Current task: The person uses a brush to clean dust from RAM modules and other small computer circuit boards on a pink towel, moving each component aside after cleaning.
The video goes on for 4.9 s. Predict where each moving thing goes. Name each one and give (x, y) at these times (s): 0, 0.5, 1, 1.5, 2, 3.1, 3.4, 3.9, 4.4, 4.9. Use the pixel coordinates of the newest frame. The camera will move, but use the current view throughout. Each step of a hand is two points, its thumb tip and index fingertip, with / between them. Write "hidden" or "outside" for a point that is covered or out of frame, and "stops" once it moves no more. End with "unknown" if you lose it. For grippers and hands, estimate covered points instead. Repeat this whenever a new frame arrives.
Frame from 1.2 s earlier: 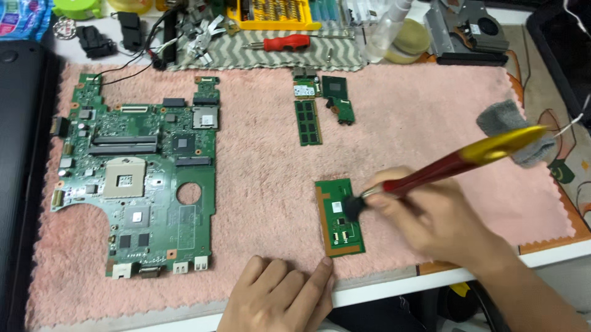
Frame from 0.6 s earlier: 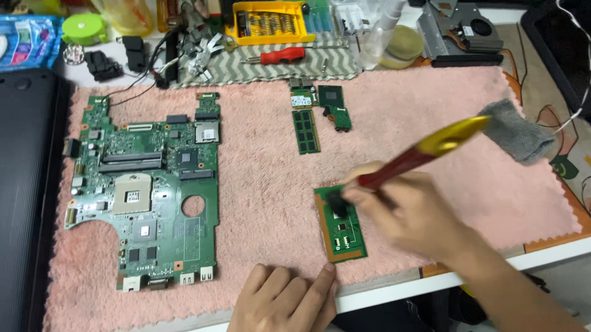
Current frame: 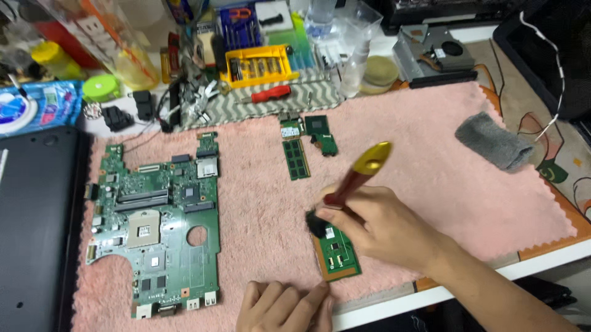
red and gold handled brush: (349, 187) (465, 149) (512, 157) (509, 174) (455, 171) (405, 184) (394, 190) (390, 182) (393, 207) (401, 226)
small green circuit board with copper edge: (335, 247) (335, 244) (344, 253) (344, 264) (333, 243) (341, 245) stops
left hand: (329, 291)/(325, 284) (356, 290)/(337, 223) (364, 297)/(323, 206) (365, 318)/(289, 193) (353, 279)/(300, 187) (341, 285)/(308, 188) (339, 286)/(307, 189) (338, 289)/(305, 190) stops
right hand: (322, 214)/(323, 213) (400, 178)/(390, 170) (448, 174)/(431, 169) (437, 195)/(418, 189) (394, 192)/(383, 183) (362, 206)/(356, 197) (357, 214)/(350, 206) (359, 215)/(352, 203) (362, 238)/(353, 225) (362, 253)/(353, 243)

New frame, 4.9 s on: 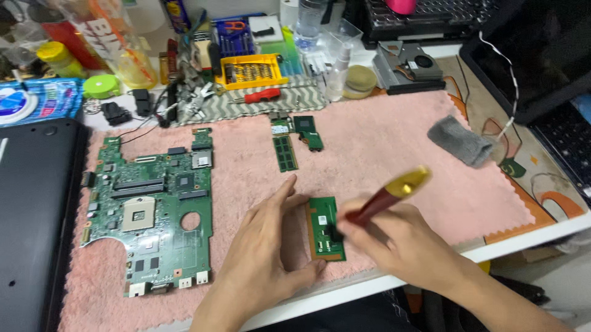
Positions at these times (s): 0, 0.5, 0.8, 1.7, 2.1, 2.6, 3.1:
red and gold handled brush: (377, 205) (367, 201) (375, 186) (374, 188) (371, 193) (372, 174) (366, 174)
right hand: (343, 230)/(335, 223) (335, 237)/(331, 234) (339, 216)/(338, 215) (336, 220)/(335, 216) (332, 210)/(327, 202) (334, 201)/(330, 202) (331, 204)/(329, 210)

